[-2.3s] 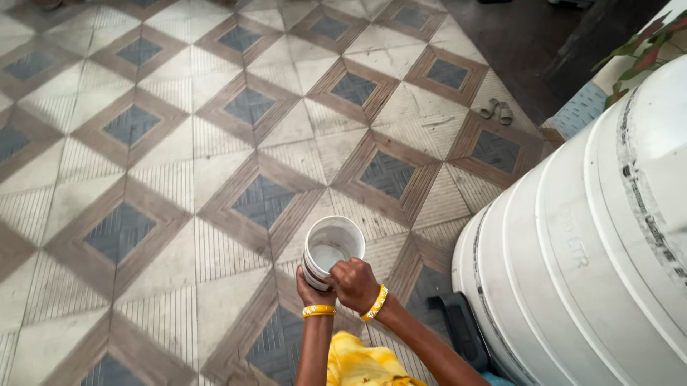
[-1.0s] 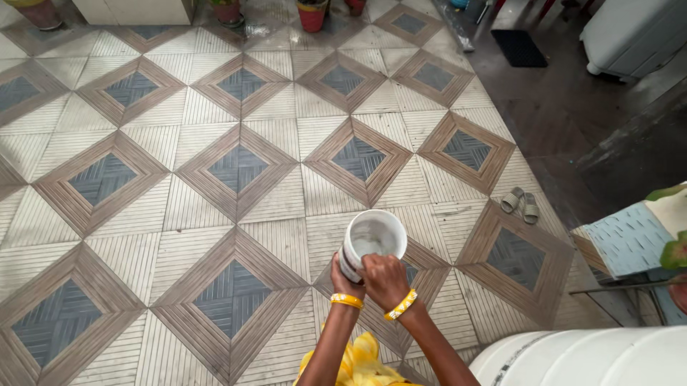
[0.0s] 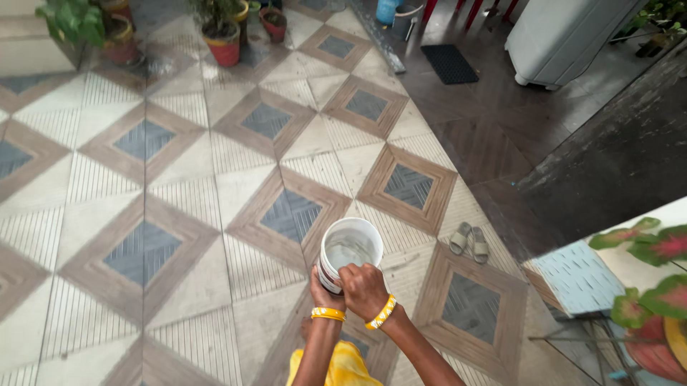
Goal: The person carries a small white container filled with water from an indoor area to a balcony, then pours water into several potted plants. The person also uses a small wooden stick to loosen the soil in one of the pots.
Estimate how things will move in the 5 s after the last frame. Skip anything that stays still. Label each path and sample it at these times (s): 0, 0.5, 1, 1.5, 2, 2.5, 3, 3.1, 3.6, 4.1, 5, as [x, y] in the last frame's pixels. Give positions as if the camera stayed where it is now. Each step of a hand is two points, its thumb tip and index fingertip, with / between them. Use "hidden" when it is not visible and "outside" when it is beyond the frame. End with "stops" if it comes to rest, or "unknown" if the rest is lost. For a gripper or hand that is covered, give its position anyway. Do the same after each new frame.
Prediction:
small white plastic container: [350, 250] [364, 177] [400, 139] [427, 98] [442, 70] [486, 53] [526, 35] [533, 30] [567, 23] [610, 17] [648, 2]
left hand: [314, 267]/[329, 260] [331, 193]/[345, 189] [368, 152]/[380, 150] [397, 113]/[408, 112] [413, 81]/[423, 83] [457, 59]/[470, 66] [500, 45]/[509, 46] [506, 40]/[517, 42] [539, 32]/[551, 35] [581, 30]/[589, 30] [620, 15]/[630, 14]
right hand: [337, 281]/[346, 283] [348, 188]/[356, 189] [388, 140]/[394, 142] [419, 95]/[423, 96] [431, 61]/[434, 63] [477, 42]/[479, 43] [522, 25]/[523, 24] [528, 21]/[530, 19] [561, 9]/[564, 10] [608, 3]/[611, 4] outside

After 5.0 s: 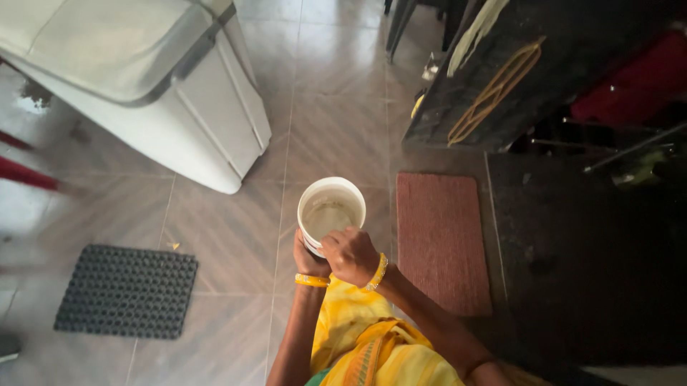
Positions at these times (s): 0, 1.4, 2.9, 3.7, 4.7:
small white plastic container: [331, 212] outside outside outside outside
left hand: [301, 228]/[315, 218] [309, 7]/[320, 3] outside outside outside
right hand: [320, 251]/[328, 252] outside outside outside outside

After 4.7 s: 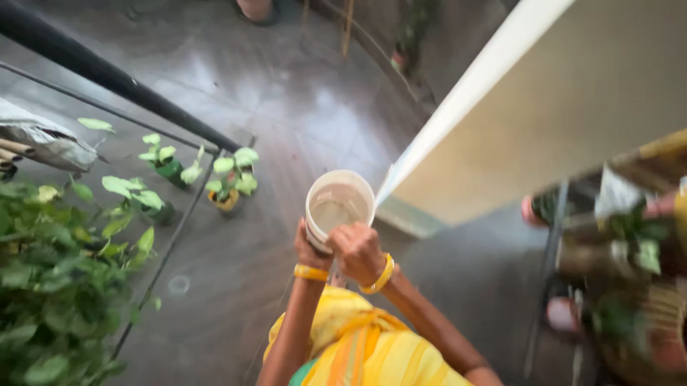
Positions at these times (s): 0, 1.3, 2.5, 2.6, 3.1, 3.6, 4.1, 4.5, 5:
small white plastic container: [339, 207] [282, 9] outside outside outside outside outside outside outside
left hand: [301, 220]/[319, 210] [259, 47]/[271, 40] outside outside outside outside outside outside outside
right hand: [335, 246]/[336, 247] [272, 2]/[280, 1] outside outside outside outside outside outside outside

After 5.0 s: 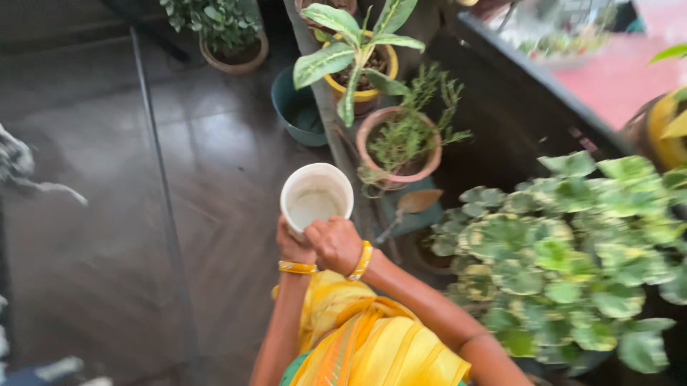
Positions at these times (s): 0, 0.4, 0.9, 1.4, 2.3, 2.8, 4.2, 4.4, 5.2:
small white plastic container: [316, 200] [281, 152] [299, 112] [330, 49] outside outside outside outside [568, 5]
left hand: [285, 217]/[300, 206] [251, 163]/[265, 155] [270, 123]/[289, 122] [299, 67]/[317, 67] outside [417, 3]/[436, 15] outside outside outside
right hand: [315, 249]/[315, 241] [263, 183]/[262, 177] [268, 127]/[274, 125] [300, 50]/[305, 49] outside outside outside outside [545, 12]/[551, 11]

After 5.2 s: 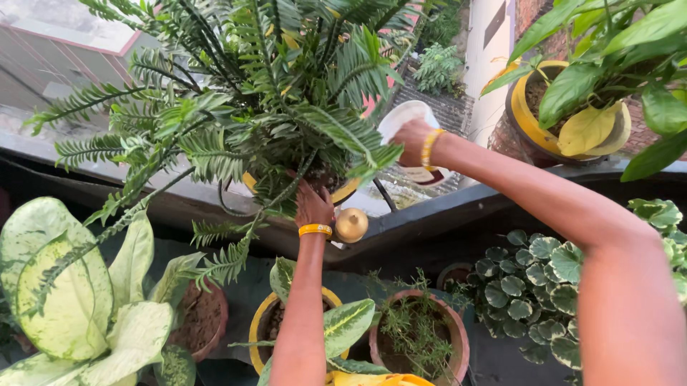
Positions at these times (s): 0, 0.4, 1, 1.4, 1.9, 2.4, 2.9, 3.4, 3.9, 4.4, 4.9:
small white plastic container: [413, 139] [418, 152] [428, 179] [415, 272] [351, 304] [354, 334] [388, 339] [387, 330] [404, 345] [394, 368] [403, 383]
rusty metal trowel: hidden hidden hidden hidden hidden hidden hidden hidden [459, 332] [458, 328] [473, 342]
left hand: [325, 188]/[287, 171] [326, 191]/[288, 174] [328, 188]/[296, 175] [321, 224]/[293, 205] [296, 338]/[330, 302] [302, 352]/[334, 324] [338, 341]/[360, 321] [353, 350]/[379, 317] [374, 345]/[392, 330] [363, 353]/[381, 341] [369, 376]/[384, 364]
right hand: [403, 159]/[405, 151] [377, 131]/[370, 126] [422, 200]/[443, 187] [416, 302]/[438, 283] [351, 361]/[373, 350] outside outside [461, 343]/[470, 347] [467, 382]/outside [451, 362]/[458, 359] [474, 368]/[477, 367]

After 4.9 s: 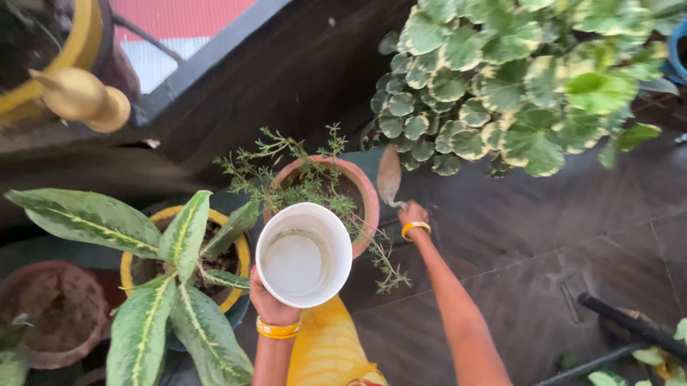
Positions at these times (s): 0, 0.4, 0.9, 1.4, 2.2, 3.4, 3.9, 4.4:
small white plastic container: [304, 255] [343, 260] [490, 255] outside [620, 163] [381, 172] [375, 183] [400, 177]
rusty metal trowel: [389, 182] [421, 220] [591, 239] outside [684, 59] [440, 120] [420, 132] [465, 120]
left hand: [259, 267]/[276, 247] [296, 277]/[308, 252] [447, 273]/[459, 234] [606, 234]/[640, 224] [581, 171]/[564, 141] [378, 190]/[359, 183] [374, 186]/[353, 200] [481, 162]/[467, 148]
right hand: [401, 206]/[405, 204] [415, 260]/[418, 260] [552, 286]/[550, 289] outside [654, 148]/[647, 131] [475, 150]/[467, 147] [463, 167]/[456, 168] [526, 155]/[515, 136]

